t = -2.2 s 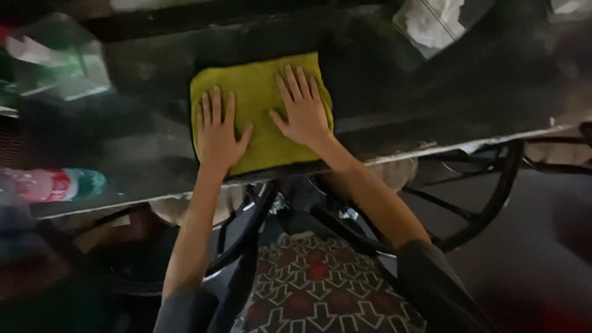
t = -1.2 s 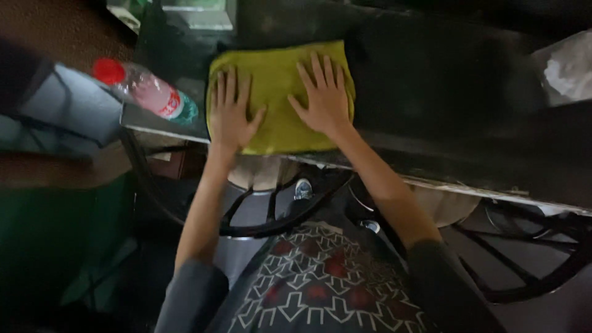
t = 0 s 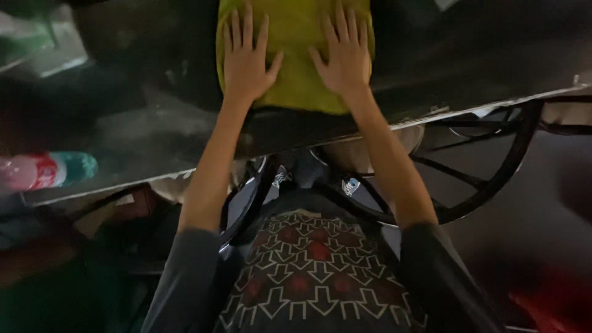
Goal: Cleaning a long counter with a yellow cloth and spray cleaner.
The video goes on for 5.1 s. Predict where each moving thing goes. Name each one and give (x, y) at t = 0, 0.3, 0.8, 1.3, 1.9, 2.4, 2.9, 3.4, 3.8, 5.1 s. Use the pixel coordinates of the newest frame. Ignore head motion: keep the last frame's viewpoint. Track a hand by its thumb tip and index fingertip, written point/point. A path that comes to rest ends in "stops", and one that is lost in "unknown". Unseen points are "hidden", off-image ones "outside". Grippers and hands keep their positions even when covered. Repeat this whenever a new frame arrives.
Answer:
yellow cloth: (295, 48) (323, 68) (355, 72) (342, 68) (293, 75) (262, 92) (232, 100) (254, 92) (296, 74) (354, 54)
left hand: (284, 49)/(268, 15) (311, 70)/(303, 34) (344, 70)/(344, 34) (328, 68)/(329, 31) (275, 87)/(259, 52) (245, 102)/(222, 71) (219, 115)/(188, 86) (243, 100)/(213, 68) (283, 83)/(262, 47) (340, 50)/(333, 11)
right hand: (310, 46)/(324, 13) (339, 61)/(355, 30) (370, 69)/(396, 39) (356, 64)/(384, 35) (305, 69)/(317, 30) (272, 85)/(279, 46) (243, 95)/(244, 57) (268, 89)/(272, 50) (309, 72)/(319, 35) (371, 53)/(395, 23)

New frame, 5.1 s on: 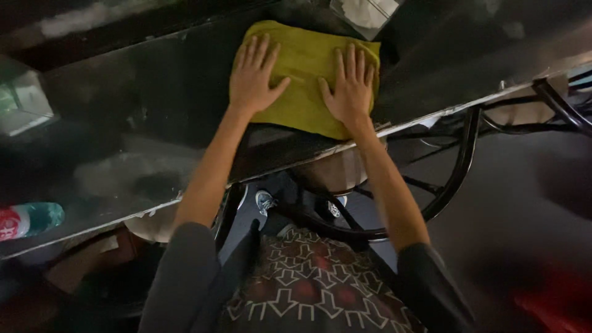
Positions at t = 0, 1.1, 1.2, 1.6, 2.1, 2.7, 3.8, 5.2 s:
yellow cloth: (304, 80) (165, 153) (157, 154) (151, 138) (189, 93) (245, 94) (311, 93) (194, 130)
left hand: (290, 78)/(278, 43) (148, 167)/(112, 144) (139, 164)/(102, 142) (138, 151)/(104, 130) (182, 96)/(142, 70) (237, 95)/(208, 66) (305, 101)/(292, 63) (184, 137)/(143, 114)
right hand: (320, 78)/(337, 49) (175, 142)/(172, 108) (165, 139)/(162, 106) (163, 125)/(156, 94) (202, 83)/(201, 50) (258, 90)/(262, 60) (323, 90)/(340, 62) (203, 127)/(201, 89)

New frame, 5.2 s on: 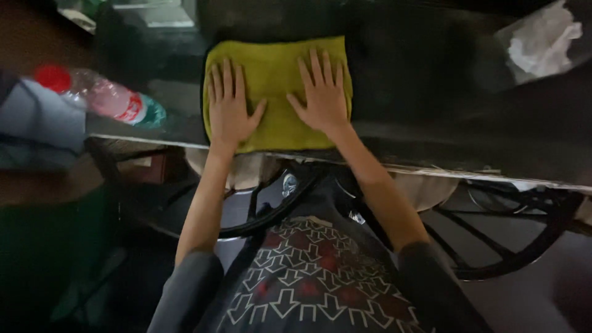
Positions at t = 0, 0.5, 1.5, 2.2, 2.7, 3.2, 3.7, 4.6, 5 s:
yellow cloth: (278, 94) (294, 77) (413, 100) (448, 90) (397, 100) (327, 76) (320, 76) (373, 87) (384, 92)
left hand: (266, 98)/(239, 63) (285, 81)/(260, 45) (384, 98)/(381, 51) (400, 91)/(411, 51) (363, 99)/(369, 64) (310, 81)/(302, 44) (304, 74)/(292, 40) (349, 80)/(345, 49) (353, 87)/(348, 59)
right hand: (286, 94)/(298, 57) (310, 75)/(322, 44) (411, 98)/(444, 72) (423, 102)/(464, 76) (385, 103)/(418, 74) (333, 74)/(358, 39) (329, 78)/(347, 44) (373, 85)/(396, 57) (399, 94)/(414, 67)

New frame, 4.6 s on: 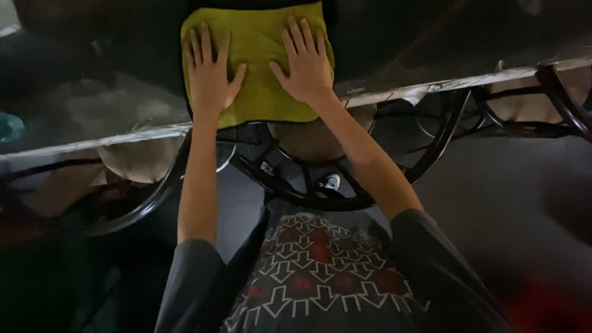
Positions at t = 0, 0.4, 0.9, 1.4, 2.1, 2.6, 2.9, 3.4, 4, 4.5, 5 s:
yellow cloth: (258, 65) (266, 67) outside stops
spray bottle with white trigger head: hidden hidden hidden hidden (327, 67) (312, 67) (297, 122) (278, 126) (224, 152) (239, 158) (260, 118)
left hand: (245, 63)/(227, 31) (252, 69)/(234, 41) (312, 183)/(307, 183) (303, 192)/(298, 194) (332, 80)/(314, 47) (311, 80)/(307, 60) (304, 132)/(308, 104) (292, 122)/(310, 84) (243, 142)/(241, 146) (266, 135)/(268, 132) (292, 100)/(299, 92)
right hand: (269, 62)/(282, 26) (294, 64)/(298, 33) (379, 185)/(373, 179) (366, 233)/(363, 226) (351, 220)/(352, 206) (353, 201)/(355, 189) (359, 193)/(360, 182) (352, 194)/(352, 185) (352, 201)/(351, 194) (356, 201)/(354, 192) (360, 203)/(358, 194)

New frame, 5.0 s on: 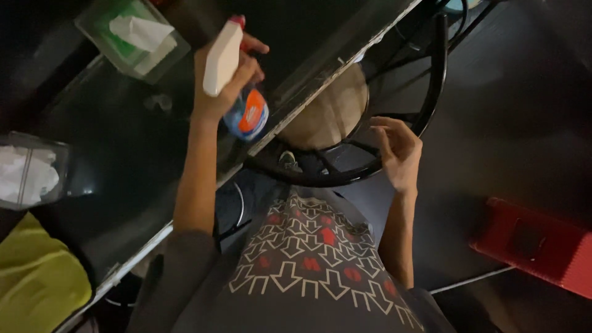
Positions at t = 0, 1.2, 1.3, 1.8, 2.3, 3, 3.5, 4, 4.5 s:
spray bottle with white trigger head: (238, 93) (247, 78) (251, 80) (278, 73) (256, 84) (220, 126) (206, 169) (148, 202) (138, 176)
left hand: (258, 58)/(260, 47) (270, 39)/(276, 30) (277, 41)/(281, 42) (309, 30)/(311, 30) (289, 48)/(287, 54) (249, 100)/(245, 113) (223, 158)/(225, 153) (119, 196)/(125, 201) (99, 179)/(93, 190)
right hand: (378, 128)/(372, 122) (373, 129)/(369, 122) (375, 132)/(370, 126) (377, 150)/(374, 143) (385, 154)/(381, 148) (380, 160)/(373, 154) (366, 155)/(360, 148) (314, 156)/(309, 148) (228, 162)/(222, 158)

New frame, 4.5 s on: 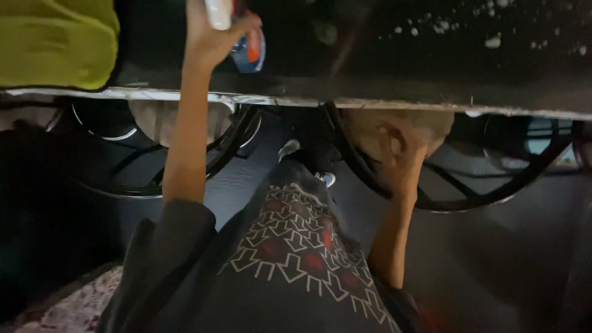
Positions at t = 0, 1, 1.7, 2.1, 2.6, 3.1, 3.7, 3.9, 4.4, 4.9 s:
yellow cloth: (51, 39) outside outside outside outside outside (320, 14) (315, 31) (321, 55) (315, 65)
spray bottle with white trigger head: (240, 35) (460, 91) stops
left hand: (260, 15)/(248, 16) (244, 18)/outside outside outside outside outside (322, 19)/outside (310, 27)/(319, 8) (321, 14)/(318, 19) (305, 19)/(310, 16)
right hand: (386, 128)/(380, 119) (251, 13)/outside (265, 5)/outside outside outside outside (340, 33)/(366, 10) (339, 42)/(353, 25) (346, 58)/(348, 57) (347, 86)/(354, 70)

